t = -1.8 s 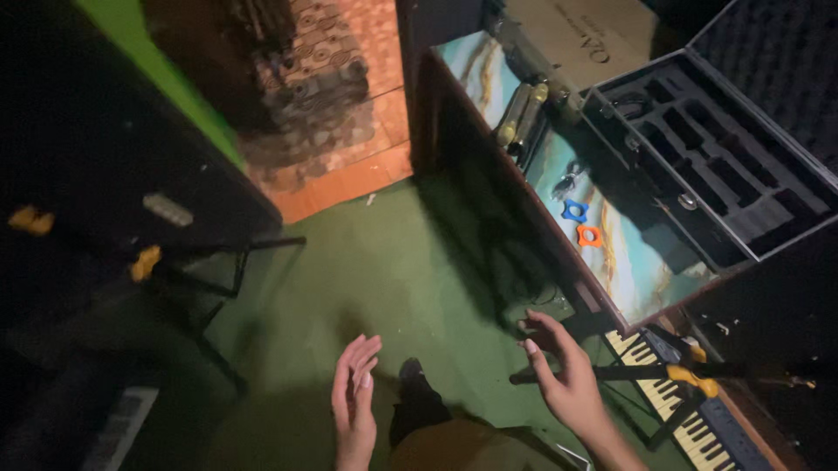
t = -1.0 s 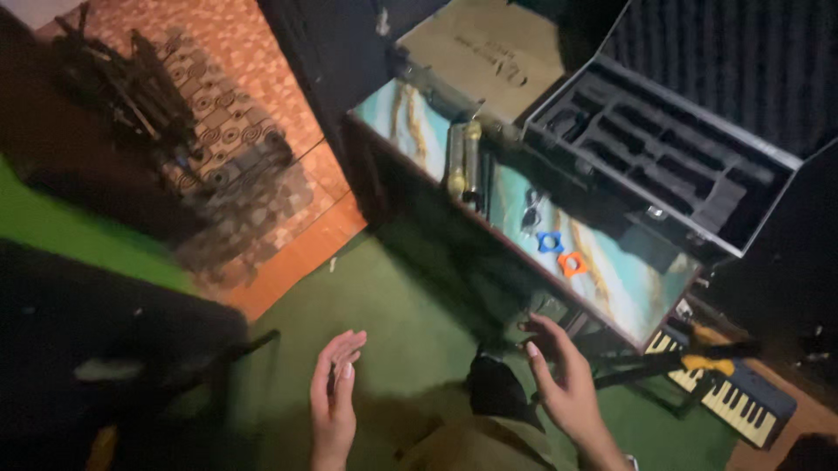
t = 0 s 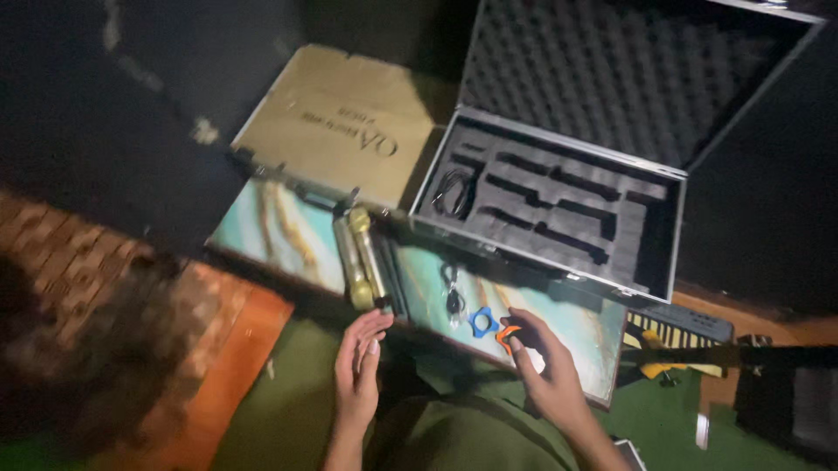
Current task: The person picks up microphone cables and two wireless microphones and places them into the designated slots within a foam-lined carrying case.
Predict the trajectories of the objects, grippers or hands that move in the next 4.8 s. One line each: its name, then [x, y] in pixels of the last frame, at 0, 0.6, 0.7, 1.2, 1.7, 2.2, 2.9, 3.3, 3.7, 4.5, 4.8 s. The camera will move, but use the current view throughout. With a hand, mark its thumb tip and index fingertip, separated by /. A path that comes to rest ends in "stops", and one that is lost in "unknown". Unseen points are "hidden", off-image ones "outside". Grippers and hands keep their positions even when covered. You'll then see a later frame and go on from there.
black cable in clear plastic bag: [453, 296] [453, 296] [453, 296] [453, 296] [451, 279] [439, 279] [429, 253] [450, 256] [508, 255] [643, 284] [645, 270]
left hand: [374, 338]/[375, 311] [411, 251]/[423, 234] [414, 252]/[425, 236] [440, 276]/[441, 263] [455, 284]/[452, 282] [432, 281]/[437, 268] [405, 255]/[418, 240] [422, 267]/[443, 242] [487, 271]/[499, 249] [632, 303]/[637, 282] [634, 285]/[635, 267]
right hand: [514, 340]/[514, 311] [488, 294]/[504, 273] [486, 291]/[502, 270] [463, 283]/[472, 270] [460, 290]/[464, 275] [440, 282]/[448, 272] [415, 273]/[435, 253] [439, 278]/[457, 262] [512, 286]/[521, 263] [675, 314]/[673, 292] [671, 302]/[668, 285]

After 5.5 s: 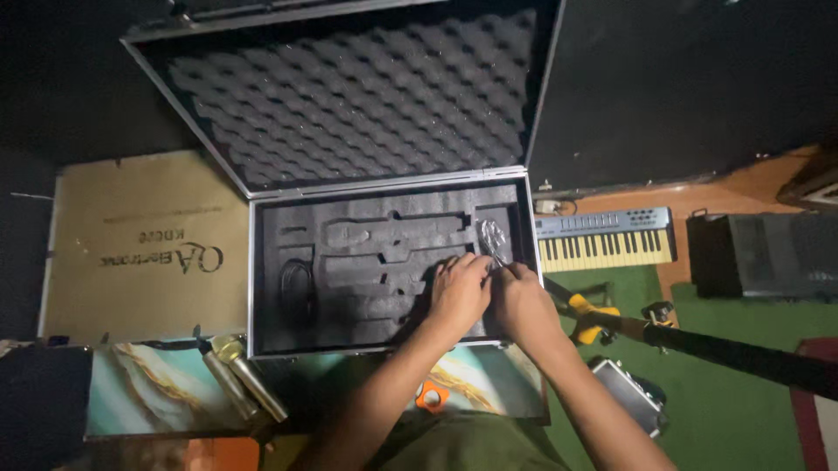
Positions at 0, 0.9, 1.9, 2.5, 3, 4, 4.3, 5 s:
left hand: [486, 280]/[488, 263] [476, 282]/[489, 251] outside/[366, 456] outside outside [157, 470]/[147, 454] [194, 424]/[186, 411] [227, 403]/[213, 379]
right hand: [501, 293]/[502, 274] [503, 291]/[502, 255] [537, 469]/[541, 426] outside outside [192, 460]/[189, 432] [225, 423]/[226, 400] [242, 430]/[261, 411]

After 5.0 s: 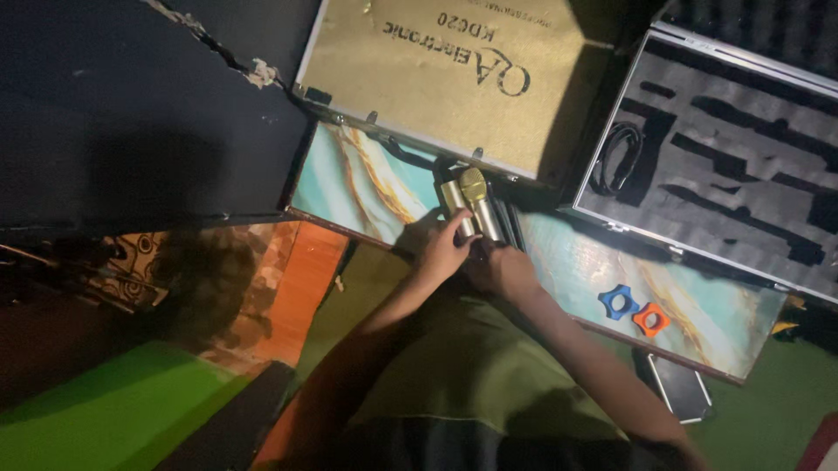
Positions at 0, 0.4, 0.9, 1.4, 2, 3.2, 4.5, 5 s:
gold wireless microphone: [460, 215] [454, 215] [441, 214] [483, 203] [552, 240] [768, 286] [764, 271] [758, 254]
left hand: [475, 241]/[467, 212] [467, 238]/[464, 211] [434, 202]/[382, 151] [395, 177]/[384, 142] [480, 213]/[477, 197] [755, 297]/[758, 260] outside/[826, 280] [794, 252]/[772, 219]
right hand: [476, 272]/[492, 262] [462, 261]/[477, 261] [461, 274]/[485, 243] [556, 269]/[572, 230] [668, 313]/[686, 267] outside outside outside

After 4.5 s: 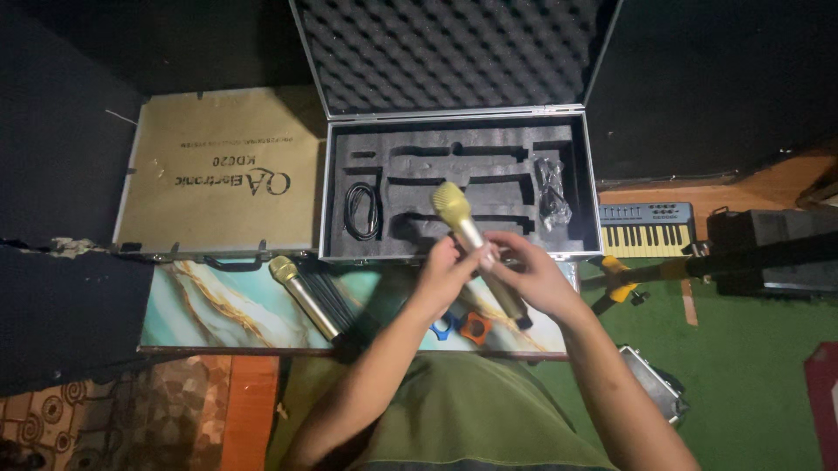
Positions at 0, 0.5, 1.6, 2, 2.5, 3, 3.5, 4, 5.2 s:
gold wireless microphone: [481, 254] [472, 243] [462, 229] stops
left hand: [483, 252]/[483, 244] [426, 233]/[414, 215] [415, 237]/[408, 213] [418, 232]/[409, 213] [411, 234]/[400, 214] [382, 301]/[378, 264] [354, 326]/[347, 285] [198, 392]/[182, 359] [261, 299]/[276, 274]
right hand: [485, 265]/[484, 237] [522, 266]/[522, 244] [507, 235]/[511, 214] [514, 231]/[508, 218] [513, 230]/[519, 209] [550, 301]/[554, 270] [514, 314]/[522, 270] [358, 323]/[349, 287] [299, 341]/[311, 300]

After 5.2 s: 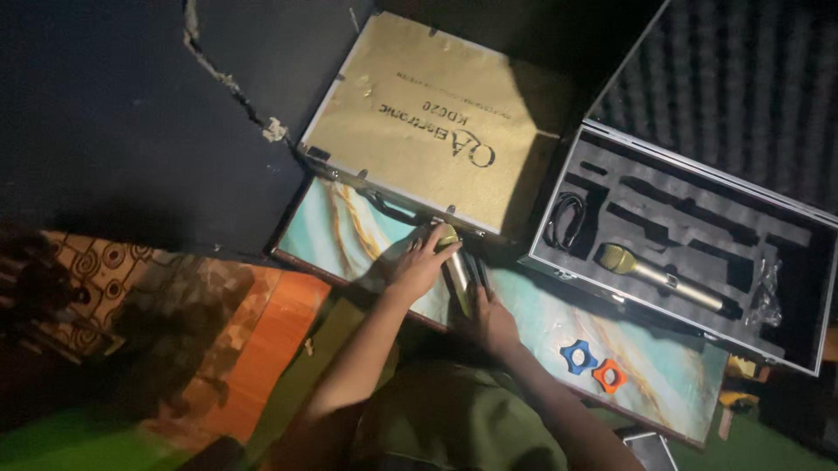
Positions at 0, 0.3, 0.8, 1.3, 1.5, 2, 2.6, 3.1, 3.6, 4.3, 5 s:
gold wireless microphone: [457, 272] [458, 270] [463, 265] [527, 273] [554, 277] [560, 293] [627, 318] [760, 347] [778, 341] [731, 215] [709, 211]
left hand: [433, 262]/[459, 245] [436, 255]/[461, 241] [430, 256]/[448, 234] [449, 262]/[448, 221] [459, 265]/[461, 229] [471, 280]/[474, 245] [550, 307]/[550, 264] [694, 337]/[698, 289] [722, 332]/[722, 287] [689, 208]/[704, 181] [669, 203]/[678, 176]
right hand: [457, 319]/[479, 283] [458, 316]/[478, 287] [486, 314]/[498, 288] [590, 305]/[601, 284] [641, 311]/[646, 284] [638, 333]/[660, 298] [704, 368]/[726, 338] outside outside [778, 248]/[791, 226] [751, 237]/[761, 216]

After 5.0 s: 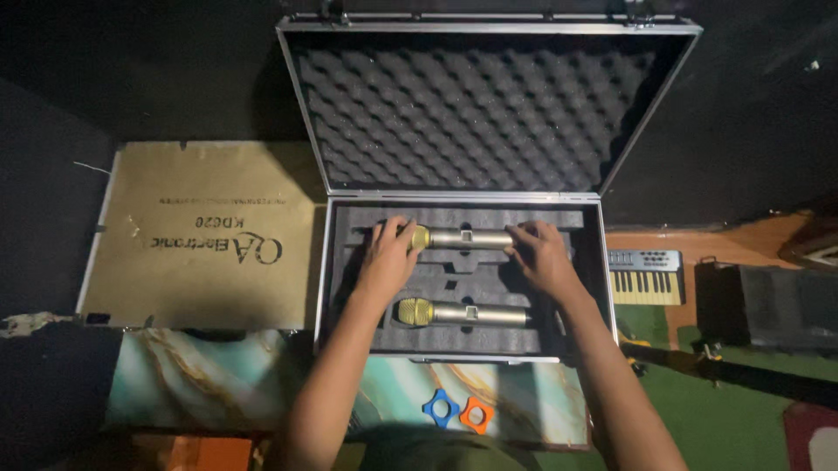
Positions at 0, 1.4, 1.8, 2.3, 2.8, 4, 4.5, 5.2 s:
thin black antenna rod: hidden hidden hidden hidden [304, 372] [304, 372] [298, 371] [272, 438]
left hand: [418, 250]/[414, 223] [427, 424]/[418, 366] outside/[399, 466] outside outside [288, 417]/[293, 394] [293, 408]/[305, 390] outside/[194, 463]
right hand: [509, 250]/[509, 227] [536, 394]/[551, 345] outside/[560, 438] [488, 465]/[485, 416] outside/[334, 462] [301, 422]/[306, 409] [301, 418]/[310, 409] [297, 466]/[303, 446]

